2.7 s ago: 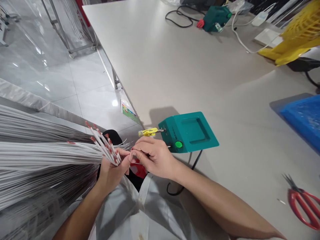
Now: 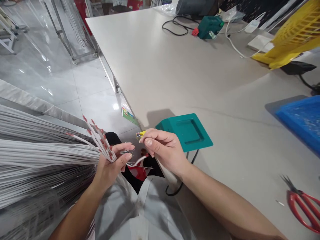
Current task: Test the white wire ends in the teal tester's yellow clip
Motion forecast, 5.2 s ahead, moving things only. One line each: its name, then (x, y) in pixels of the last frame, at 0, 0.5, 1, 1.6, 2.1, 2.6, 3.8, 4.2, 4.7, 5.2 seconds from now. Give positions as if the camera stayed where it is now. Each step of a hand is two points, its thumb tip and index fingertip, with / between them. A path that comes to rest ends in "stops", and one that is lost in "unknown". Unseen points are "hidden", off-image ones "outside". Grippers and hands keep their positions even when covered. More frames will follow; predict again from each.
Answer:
bundle of white wires: (95, 154) (99, 154) (97, 153) (94, 153) (96, 152) (98, 153) (99, 153) (99, 154) (100, 155) (105, 154)
left hand: (131, 153)/(132, 147) (136, 156)/(132, 165) (131, 147)/(131, 142) (126, 147)/(127, 147) (128, 151)/(129, 153) (128, 150)/(128, 149) (129, 152)/(130, 154) (129, 150)/(129, 152) (132, 147)/(129, 141) (135, 140)/(134, 130)
right hand: (144, 140)/(141, 144) (128, 147)/(127, 152) (134, 142)/(128, 146) (135, 141)/(131, 144) (129, 151)/(128, 153) (128, 147)/(125, 149) (131, 151)/(131, 150) (137, 149)/(136, 149) (144, 143)/(147, 142) (155, 133)/(156, 136)

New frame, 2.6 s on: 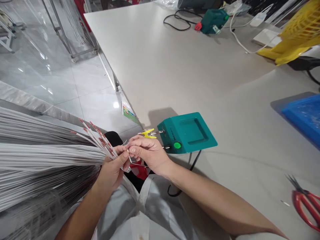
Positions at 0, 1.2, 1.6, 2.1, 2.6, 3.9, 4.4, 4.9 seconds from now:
bundle of white wires: (98, 155) (99, 154) (100, 155) (100, 156) (106, 155) (96, 156) (97, 155) (101, 156)
left hand: (129, 151)/(130, 150) (130, 152)/(131, 155) (130, 151)/(131, 153) (133, 148)/(130, 141) (137, 140)/(135, 130) (127, 148)/(128, 147) (130, 155)/(132, 157) (139, 160)/(137, 160)
right hand: (129, 148)/(126, 150) (132, 151)/(132, 151) (139, 150)/(138, 150) (146, 143)/(148, 143) (156, 133)/(158, 136) (137, 149)/(130, 142) (141, 143)/(140, 144) (127, 160)/(125, 160)

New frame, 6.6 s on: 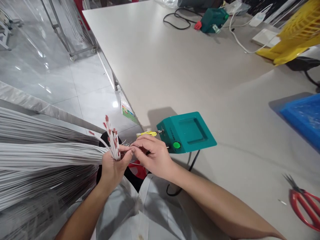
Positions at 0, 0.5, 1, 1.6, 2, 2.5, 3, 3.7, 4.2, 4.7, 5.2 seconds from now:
bundle of white wires: (98, 155) (97, 154) (96, 154) (99, 155) (99, 155) (95, 155) (98, 155) (103, 155) (104, 155) (106, 154) (101, 155)
left hand: (134, 150)/(133, 151) (130, 150)/(128, 152) (128, 154)/(128, 154) (130, 153)/(129, 153) (129, 152)/(128, 153) (125, 149)/(125, 150) (131, 152)/(130, 153) (135, 141)/(132, 130) (136, 140)/(132, 129) (139, 140)/(135, 130) (133, 142)/(128, 133)
right hand: (135, 147)/(130, 150) (138, 144)/(132, 141) (131, 153)/(129, 155) (130, 149)/(128, 150) (134, 149)/(129, 151) (138, 147)/(134, 147) (139, 150)/(137, 150) (154, 135)/(155, 131) (153, 135)/(155, 134) (152, 138)/(153, 131) (147, 143)/(145, 124)

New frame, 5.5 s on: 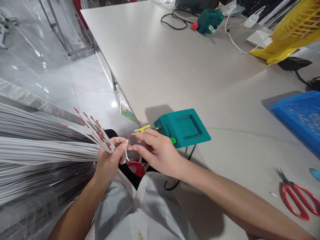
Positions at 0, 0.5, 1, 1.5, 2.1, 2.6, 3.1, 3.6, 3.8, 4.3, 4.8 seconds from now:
bundle of white wires: (94, 152) (96, 151) (102, 150) (93, 150) (97, 151) stops
left hand: (126, 143)/(127, 144) (131, 148)/(131, 149) (140, 154)/(136, 158) (118, 139)/(121, 135) (131, 147)/(130, 147) (128, 148)/(130, 149) (132, 149)/(133, 150) (126, 150)/(129, 156) (128, 149)/(130, 154) stops
right hand: (137, 145)/(131, 137) (139, 140)/(134, 142) (129, 151)/(124, 152) (131, 147)/(131, 153) (136, 143)/(130, 144) (135, 142)/(132, 148) (136, 146)/(131, 143) (130, 151)/(128, 151) (130, 149)/(128, 151) (134, 149)/(133, 149) (134, 146)/(132, 141)

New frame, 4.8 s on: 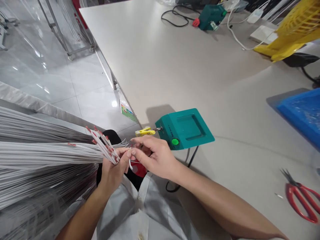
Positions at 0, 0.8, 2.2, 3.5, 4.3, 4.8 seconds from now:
bundle of white wires: (98, 153) (99, 153) (99, 153) (100, 153) (105, 152) (105, 152)
left hand: (131, 150)/(133, 154) (131, 152)/(133, 153) (133, 153)/(134, 154) (131, 142)/(128, 133) (138, 139)/(133, 128) (138, 139)/(133, 129)
right hand: (135, 148)/(132, 143) (132, 149)/(130, 147) (135, 150)/(132, 149) (153, 135)/(148, 125) (156, 131)/(157, 135) (149, 140)/(146, 124)

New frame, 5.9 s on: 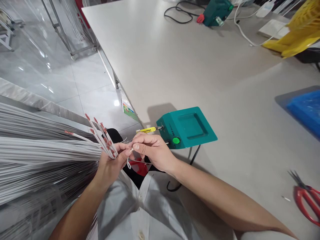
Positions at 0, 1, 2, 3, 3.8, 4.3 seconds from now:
left hand: (131, 148)/(132, 152) (139, 151)/(139, 137) (130, 145)/(131, 144) (132, 148)/(131, 148) (130, 148)/(130, 148) (132, 149)/(132, 150)
right hand: (134, 145)/(131, 148) (132, 149)/(131, 152) (137, 141)/(131, 142) (139, 142)/(133, 137) (131, 147)/(129, 147) (135, 149)/(136, 150)

